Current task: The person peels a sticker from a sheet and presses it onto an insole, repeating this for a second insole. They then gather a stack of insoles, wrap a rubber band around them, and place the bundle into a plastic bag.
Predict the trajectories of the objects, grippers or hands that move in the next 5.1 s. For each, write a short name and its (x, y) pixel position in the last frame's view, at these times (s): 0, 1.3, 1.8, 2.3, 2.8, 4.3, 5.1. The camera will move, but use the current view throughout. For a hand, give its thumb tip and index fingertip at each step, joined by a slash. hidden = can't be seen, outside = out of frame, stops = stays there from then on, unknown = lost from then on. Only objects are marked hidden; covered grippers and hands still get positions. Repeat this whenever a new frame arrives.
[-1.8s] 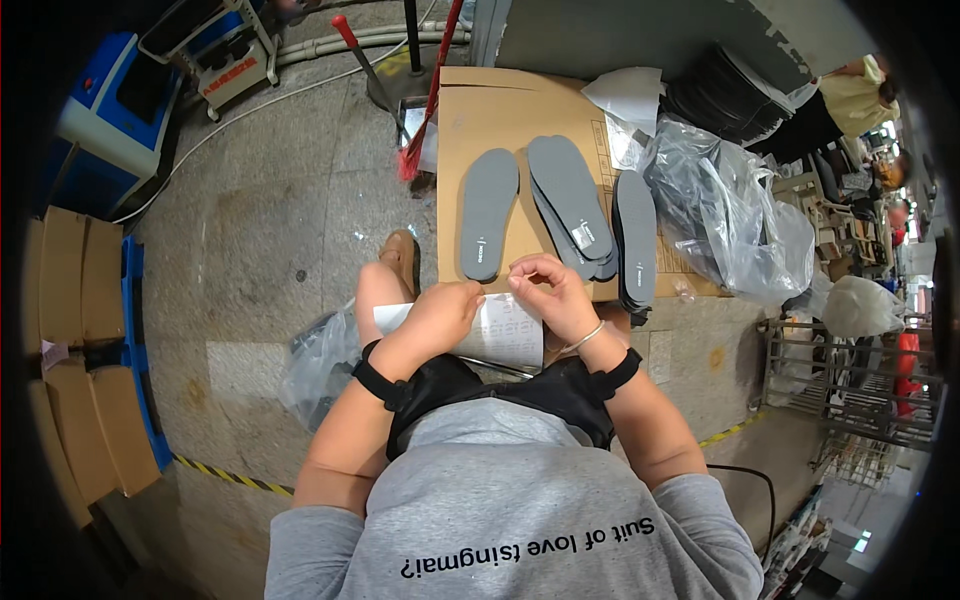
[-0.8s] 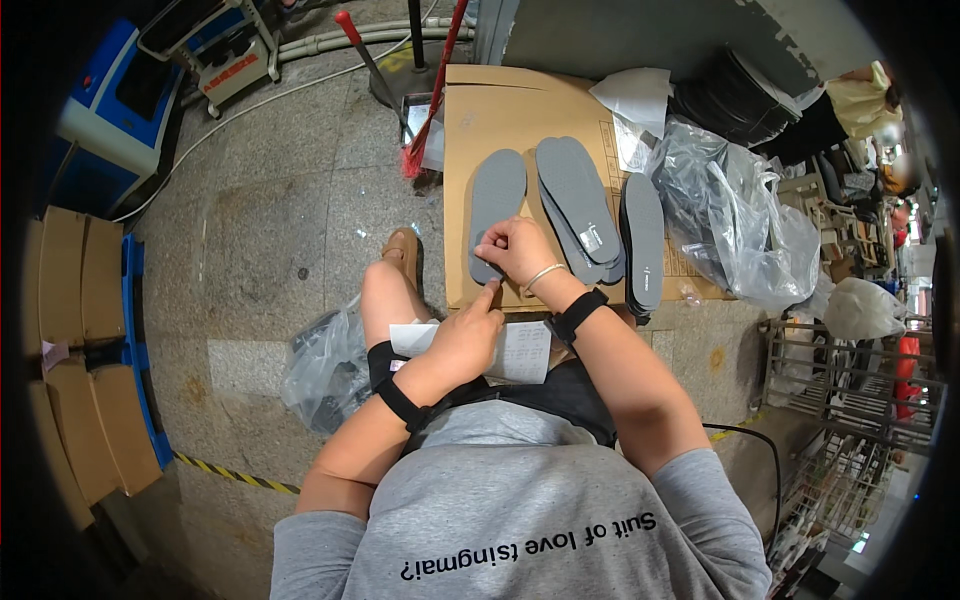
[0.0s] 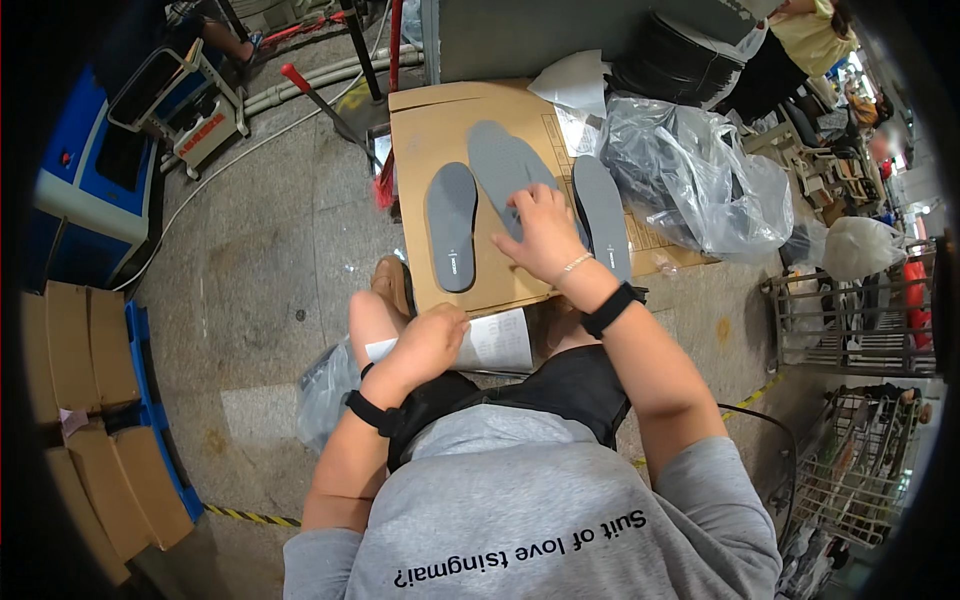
white sticker sheet: (474, 342) (474, 353) (474, 353) (471, 356) (468, 345) (483, 355) (475, 363)
gray insole: (451, 226) (451, 226) (451, 226) (453, 220) (497, 192) stops
left hand: (465, 327)/(463, 324) (470, 325)/(468, 325) (468, 332)/(468, 327) (466, 337)/(469, 333) (462, 317)/(461, 315) (482, 332)/(476, 328) (483, 342)/(480, 337)
right hand: (501, 235)/(515, 201) (454, 258)/(460, 255) (449, 267)/(456, 263) (442, 261)/(460, 222) (494, 312)/(491, 288) (453, 271)/(456, 266) (443, 259)/(455, 209)

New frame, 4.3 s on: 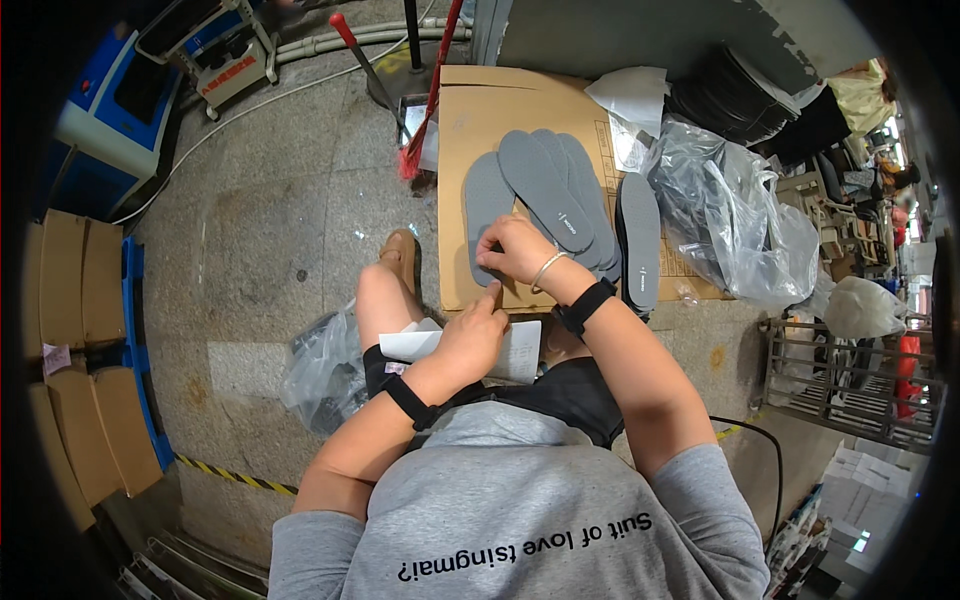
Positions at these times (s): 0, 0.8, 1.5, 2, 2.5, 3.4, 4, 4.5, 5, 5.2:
white sticker sheet: (498, 352) (487, 358) (469, 274) (585, 64) (603, 126) stops
stack of gray insoles: (569, 207) (569, 207) (552, 187) (539, 207) (535, 226) (533, 221) (534, 285) (544, 279) (547, 267) (548, 257)
stack of gray insoles: (638, 242) (638, 242) (638, 242) (638, 242) (638, 242) (638, 242) (602, 226) (537, 257) hidden hidden
left hand: (502, 330)/(496, 324) (502, 340)/(498, 334) (439, 212)/(432, 220) (559, 4)/(543, 7) (523, 75)/(528, 52) (503, 269)/(514, 229) (481, 285)/(512, 258) (487, 296)/(549, 217) (489, 292)/(543, 219) (491, 285)/(542, 215)
right hand: (482, 262)/(485, 257) (473, 246)/(495, 198) (536, 225)/(594, 185) (519, 252)/(556, 212) (516, 240)/(516, 213) (541, 266)/(562, 215) (598, 260)/(631, 242) (530, 270)/(534, 236) (562, 268)/(573, 241) (578, 249)/(588, 228)

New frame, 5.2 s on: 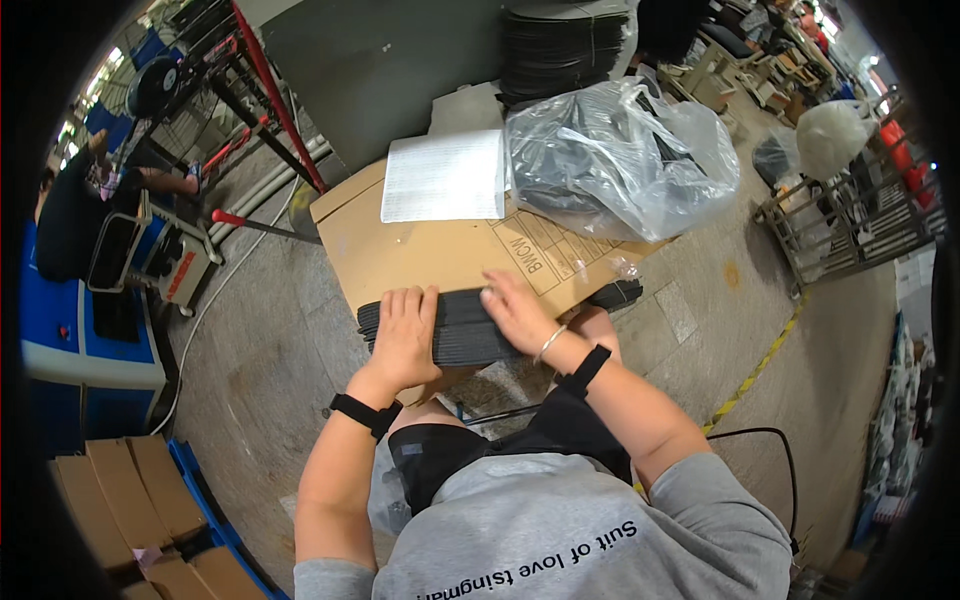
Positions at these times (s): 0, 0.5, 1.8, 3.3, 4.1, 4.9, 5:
stack of gray insoles: (447, 328) (442, 339) (431, 340) (471, 340) (630, 349) (637, 322) (637, 322)
white rubber band: hidden hidden hidden (516, 377) (657, 344) (655, 314) (655, 314)
left hand: (434, 366)/(435, 289) (447, 373)/(433, 292) (445, 372)/(430, 295) (495, 366)/(460, 315) (601, 347)/(588, 328) (598, 210)/(603, 178) (630, 204)/(646, 172)
right hand: (487, 296)/(490, 269) (494, 209)/(506, 181) (481, 205)/(471, 183) (539, 418)/(498, 407) (664, 361)/(651, 346) (743, 183)/(740, 168) (696, 160)/(689, 150)

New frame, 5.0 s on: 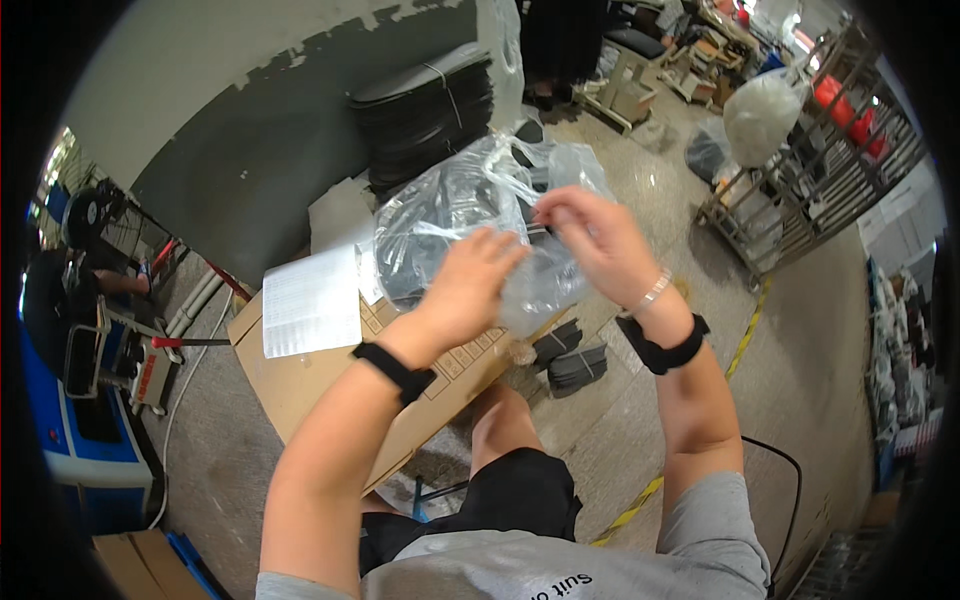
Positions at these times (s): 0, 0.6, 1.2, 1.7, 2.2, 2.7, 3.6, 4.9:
clear plastic bag of insoles: (492, 229) (504, 232) (507, 230) (511, 223) (481, 250) stops
thick bundle of dark insoles: hidden hidden (560, 207) (562, 210) (513, 158) (332, 455) (353, 471) (359, 467)
white rubber band: hidden hidden hidden (571, 209) (528, 199) (304, 444) (358, 484) (336, 492)
left hand: (503, 287)/(516, 248) (519, 289)/(544, 246) (481, 339)/(477, 326) (470, 360)/(468, 346) (445, 354)/(453, 341) (300, 494)/(336, 436) (347, 489)/(338, 442) (329, 461)/(342, 449)
right hand: (562, 225)/(554, 214) (558, 268)/(562, 246) (561, 236)/(590, 197) (559, 228)/(585, 190) (548, 223)/(542, 103) (381, 436)/(300, 448) (354, 492)/(363, 408) (371, 488)/(351, 479)

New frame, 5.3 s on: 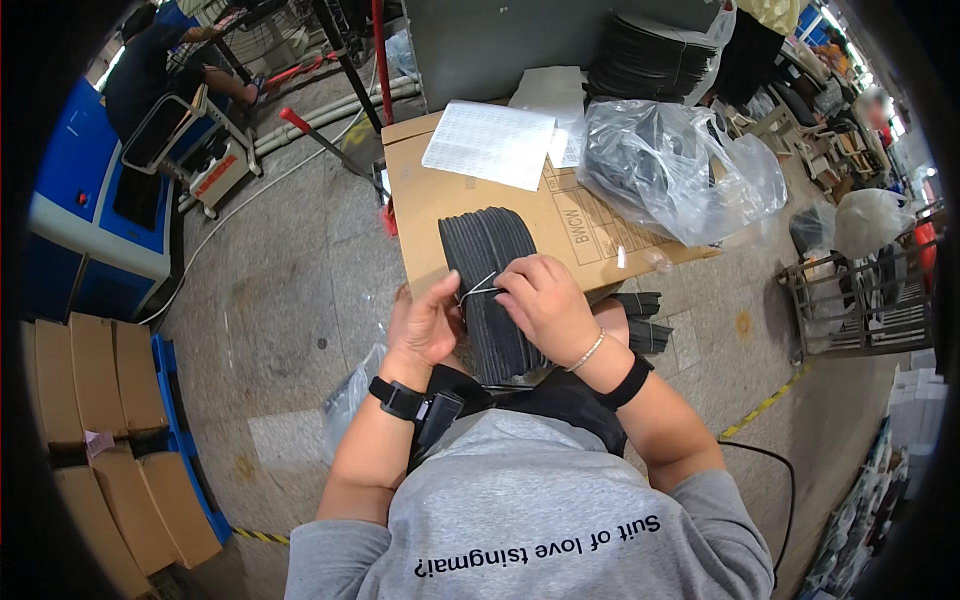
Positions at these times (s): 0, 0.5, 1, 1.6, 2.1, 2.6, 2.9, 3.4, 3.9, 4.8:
thick bundle of dark insoles: (495, 292) (484, 315) (461, 283) (383, 229) (394, 238) (337, 239) (416, 260) (478, 256) (491, 263) (457, 256)
white rubber band: (483, 289) (473, 298) (472, 277) (490, 291) (496, 268) (590, 313) (571, 194) (568, 190) (568, 190) hidden
left hand: (453, 277)/(463, 264) (448, 297)/(461, 277) (419, 253)/(472, 239) (366, 208)/(384, 200) (335, 226)/(367, 203) (289, 241)/(315, 217) (357, 238)/(404, 221) (422, 231)/(466, 229) (479, 248)/(457, 245) (433, 248)/(440, 235)
right hand: (508, 297)/(505, 286) (503, 307)/(506, 297) (533, 306)/(533, 307) (532, 361)/(538, 358) (561, 315)/(568, 311) (593, 303)/(599, 303) (590, 205)/(593, 200) (488, 258)/(502, 217) (492, 272)/(523, 241) (598, 241)/(604, 224)

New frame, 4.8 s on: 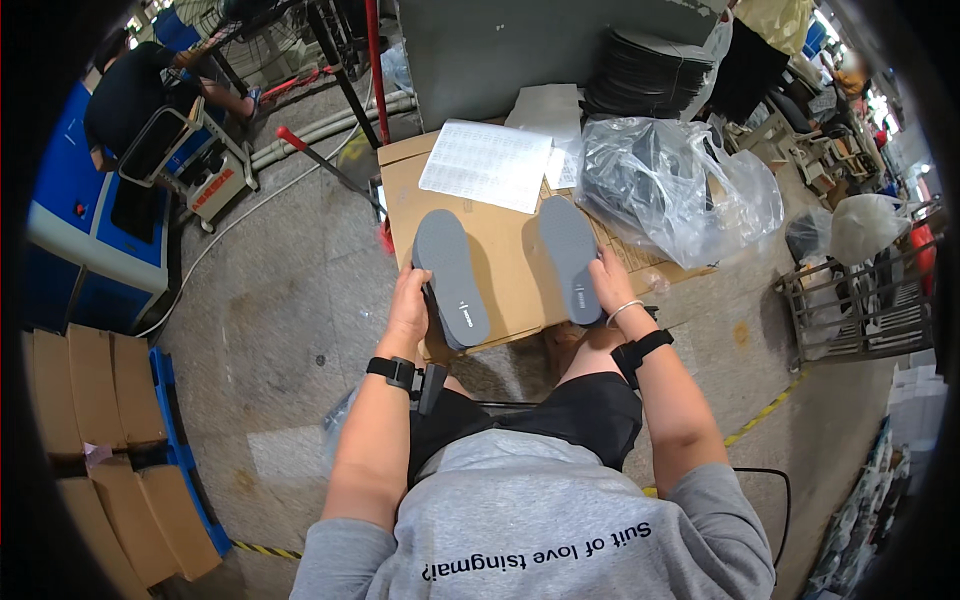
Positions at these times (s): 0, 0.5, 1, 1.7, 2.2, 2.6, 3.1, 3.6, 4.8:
white sticker sheet: (486, 165) (486, 165) (488, 179) (456, 140) (491, 216) (530, 259) (551, 264) (547, 286) (514, 315)
thick bundle of dark insoles: (451, 279) (454, 290) (459, 308) stops
half stack of gray insoles: (570, 259) (588, 282) stops
left hand: (427, 272)/(434, 258) (431, 286)/(415, 267) (419, 283)/(409, 274) (392, 199)/(363, 178) (404, 225)/(385, 203) (436, 246)/(411, 214) (458, 242)/(437, 210) (453, 255)/(435, 220) (422, 312)/(416, 265)
right hand: (591, 261)/(597, 243) (546, 190)/(558, 175) (539, 161)/(566, 155) (539, 121)/(546, 99) (611, 185)/(620, 152) (633, 230)/(649, 200) (655, 249)/(668, 223) (660, 251)/(674, 234) (608, 307)/(610, 259)

